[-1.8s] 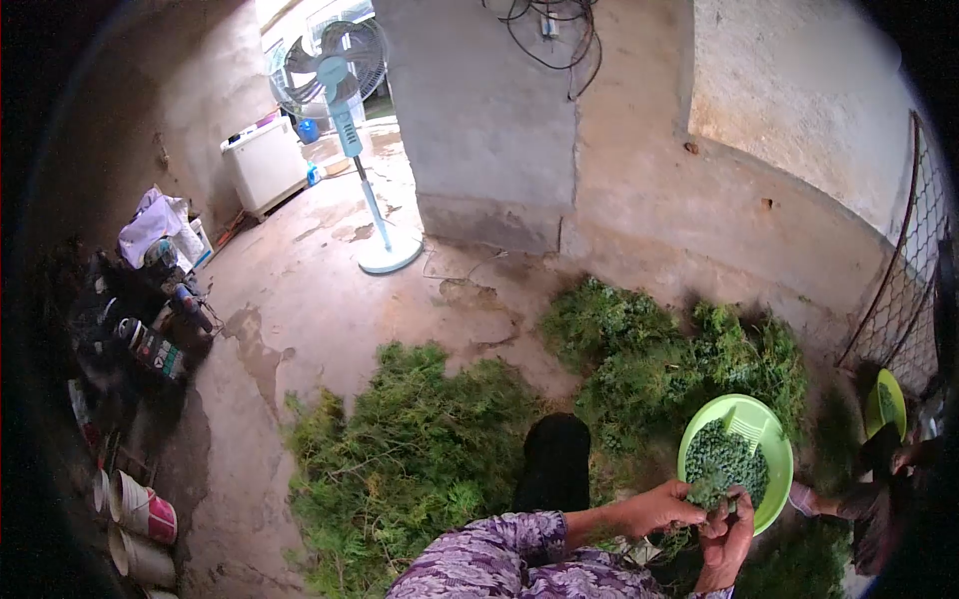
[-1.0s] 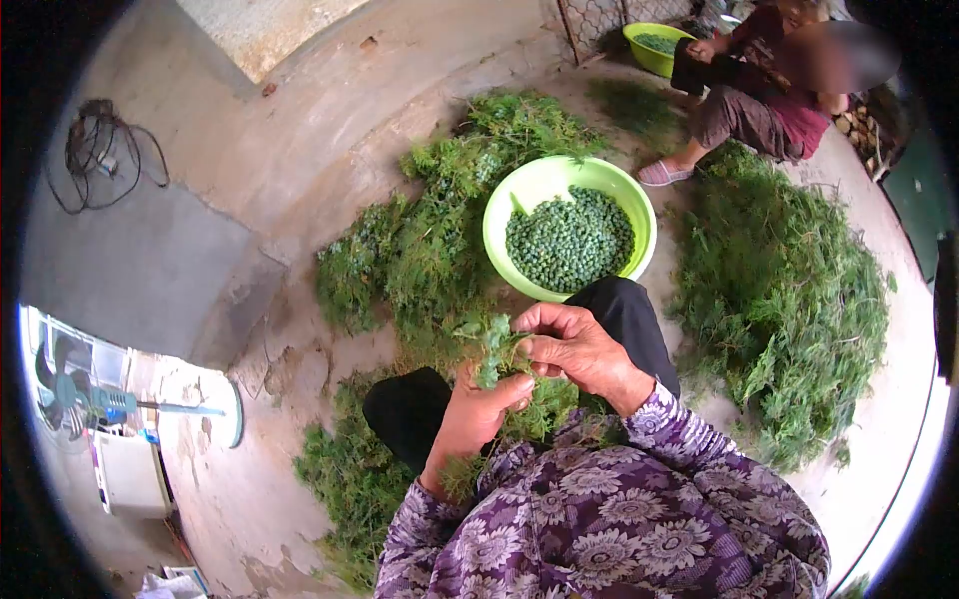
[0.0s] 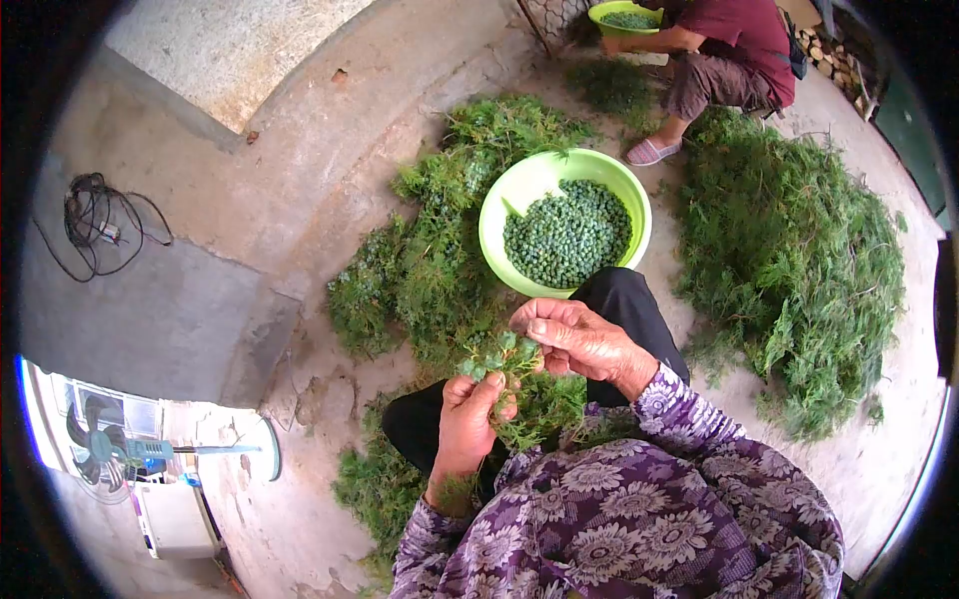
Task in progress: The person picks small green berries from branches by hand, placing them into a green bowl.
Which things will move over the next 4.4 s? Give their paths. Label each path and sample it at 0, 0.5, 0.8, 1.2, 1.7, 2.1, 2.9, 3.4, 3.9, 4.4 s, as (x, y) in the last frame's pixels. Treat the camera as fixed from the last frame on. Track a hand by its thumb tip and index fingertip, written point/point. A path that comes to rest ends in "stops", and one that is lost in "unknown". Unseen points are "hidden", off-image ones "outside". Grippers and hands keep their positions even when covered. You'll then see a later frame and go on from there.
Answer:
forked cypress branch: (521, 389) (523, 391) (525, 392) (525, 393) (530, 395) (533, 392) (532, 397) (507, 397) (521, 410) (522, 416)
left hand: (495, 371)/(506, 377) (500, 376)/(507, 371) (506, 373)/(515, 377) (495, 387)/(501, 390) (505, 388)/(514, 394) (502, 390)/(508, 388) (500, 380)/(507, 386) (469, 384)/(472, 388) (484, 399)/(488, 411) (495, 403)/(493, 422)
right hand: (534, 326)/(523, 334) (519, 351)/(518, 334) (515, 335)/(517, 327) (546, 302)/(538, 298) (528, 333)/(508, 347) (530, 317)/(535, 320) (514, 332)/(517, 338) (533, 344)/(522, 352) (534, 379)/(535, 373) (522, 327)/(507, 356)

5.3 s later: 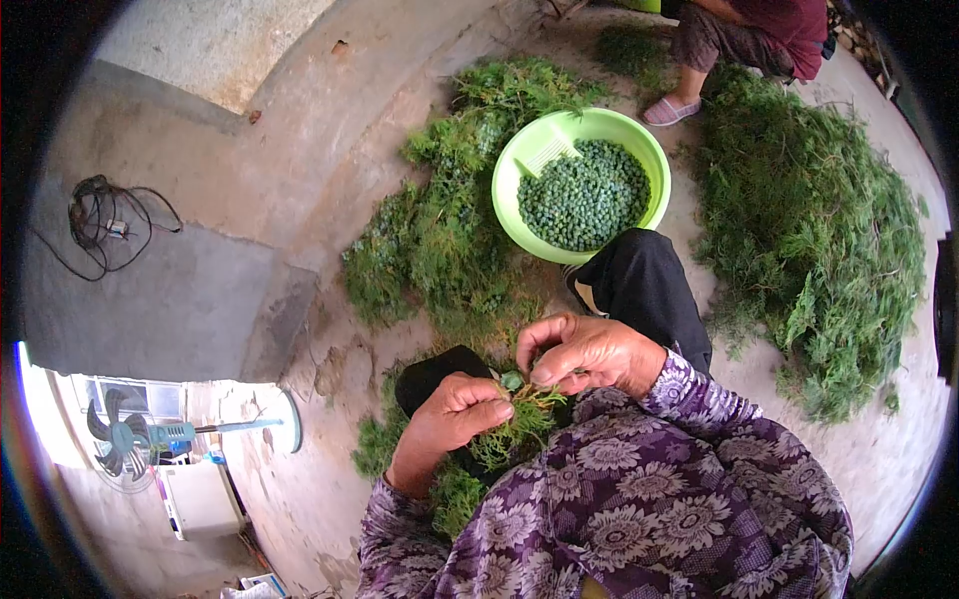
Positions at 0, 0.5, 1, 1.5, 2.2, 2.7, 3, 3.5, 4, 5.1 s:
forked cypress branch: (517, 419) (506, 411) (499, 433) (485, 404) (375, 415) (398, 374) (405, 368) (298, 401) hidden hidden
handful of green berries: hidden hidden (528, 371) (505, 340) hidden hidden hidden hidden hidden hidden
left hand: (512, 406)/(499, 420) (504, 397)/(484, 405) (500, 407)/(488, 411) (480, 373)/(473, 388) (274, 395)/(288, 370) (307, 323)/(317, 319) (315, 315)/(325, 315) (287, 401)/(290, 403) (371, 419)/(362, 418) (487, 366)/(486, 363)
right hand: (542, 379)/(534, 372) (533, 355)/(522, 349) (527, 379)/(517, 365) (501, 343)/(492, 328) (578, 129)/(580, 123) (627, 187)/(620, 191) (638, 188)/(625, 187) (637, 188)/(626, 187) (607, 193)/(596, 195) (510, 262)/(502, 257)

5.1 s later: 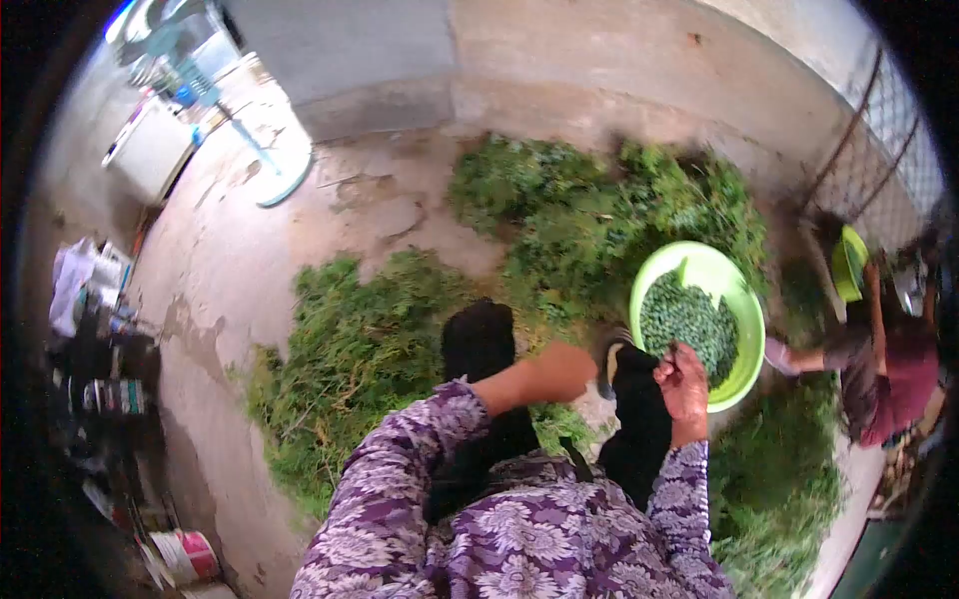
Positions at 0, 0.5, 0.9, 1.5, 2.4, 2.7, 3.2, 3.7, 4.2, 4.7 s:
small feathery cypress sprig: hidden hidden hidden (573, 234) (536, 212) (548, 196) (583, 195) (592, 202) (590, 209) (579, 208)
few green berries: hidden hidden hidden hidden hidden hidden hidden (626, 213) (622, 221) (645, 219)
left hand: (577, 388)/(573, 382) (598, 248)/(591, 241) (541, 186)/(548, 189) (503, 176)/(512, 177) (528, 189)/(533, 196) (534, 191)/(540, 194) (568, 204)/(576, 211) (584, 213)/(587, 222) (589, 215)/(579, 224) (553, 193)/(541, 204)
right hand: (682, 354)/(677, 343) (638, 307)/(634, 311) (568, 302)/(572, 302) (583, 238)/(593, 238) (544, 254)/(545, 233) (571, 227)/(573, 217) (633, 204)/(622, 203) (630, 212)/(626, 201) (622, 223)/(621, 214) (651, 210)/(647, 208)

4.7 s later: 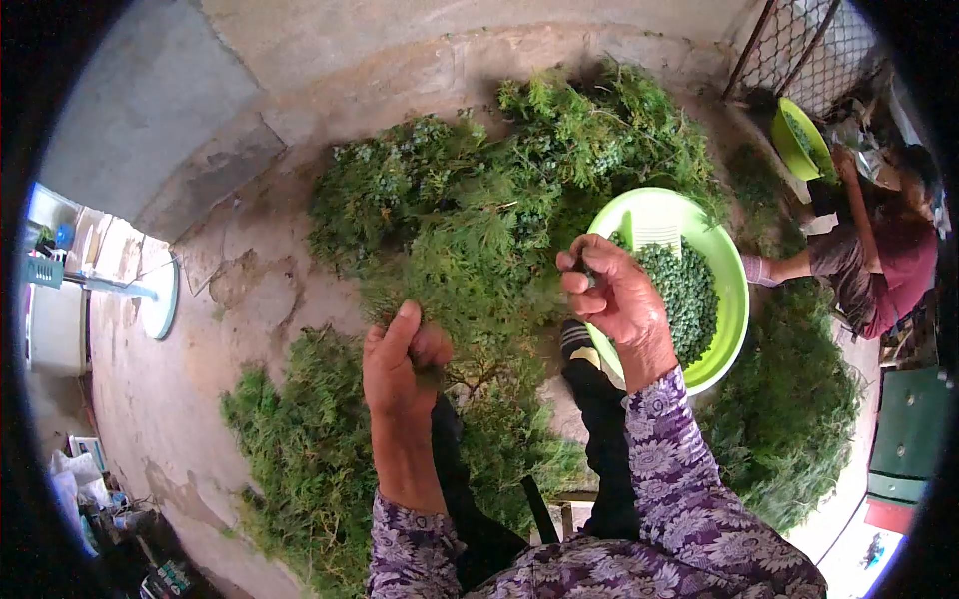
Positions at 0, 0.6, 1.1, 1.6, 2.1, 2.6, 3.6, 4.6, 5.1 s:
small feathery cypress sprig: (465, 311) (442, 306) (483, 308) (468, 318) (487, 312) (497, 317) (378, 332) (496, 327) (487, 334)
few green berries: (584, 273) hidden hidden hidden hidden (535, 313) hidden (514, 328) hidden
left hand: (410, 307)/(399, 336) (387, 297)/(392, 313) (464, 301)/(432, 278) (452, 303)/(453, 294) (479, 311)/(483, 307) (488, 326)/(493, 332) (365, 327)/(384, 339) (512, 352)/(485, 337) (492, 346)/(482, 341)
right hand: (591, 252)/(583, 248) (487, 327)/(490, 337) (486, 324)/(495, 325) (491, 328)/(490, 319) (502, 315)/(497, 292) (538, 299)/(531, 305) (519, 290)/(526, 267) (497, 318)/(498, 301) (499, 323)/(492, 313)

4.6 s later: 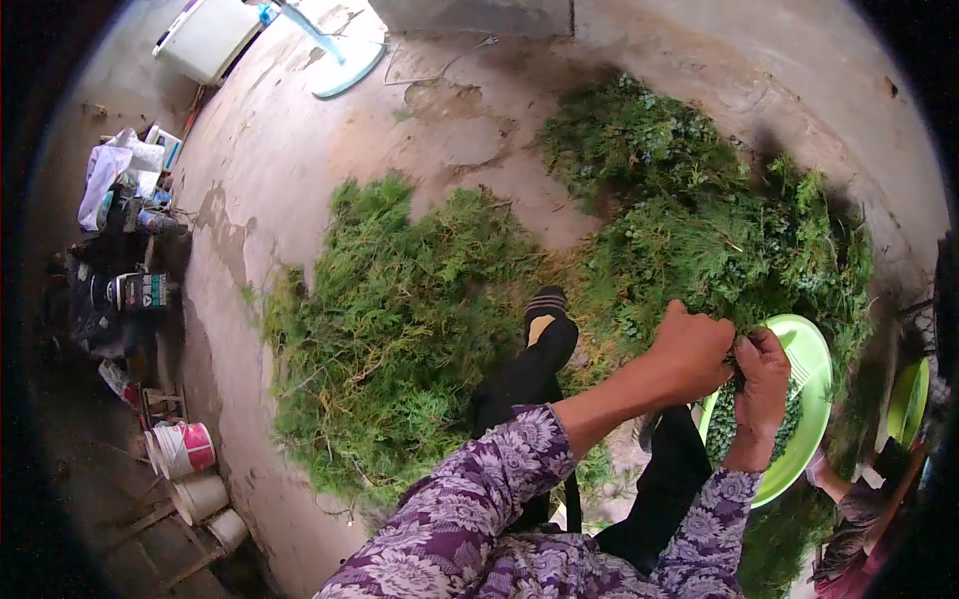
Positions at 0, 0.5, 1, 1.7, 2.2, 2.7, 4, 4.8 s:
small feathery cypress sprig: (730, 347) (722, 347) (546, 203) hidden hidden hidden hidden hidden
bushy cypress branch with berries: (694, 247) (694, 247) (694, 247) (694, 247) (693, 237) (737, 265) (744, 273) (766, 311)
left hand: (727, 376)/(715, 346) (721, 359)/(713, 348) (559, 238)/(533, 202) (652, 275)/(636, 247) (688, 298)/(679, 257) (702, 309)/(690, 275) (731, 303)/(724, 291) (750, 361)/(757, 333)
right hand: (737, 342)/(742, 330) (738, 348)/(735, 335) (814, 377)/(826, 365) (725, 299)/(724, 297) (723, 227)/(718, 234) (775, 262)/(776, 265) (768, 354)/(773, 342) (766, 366)/(769, 358)

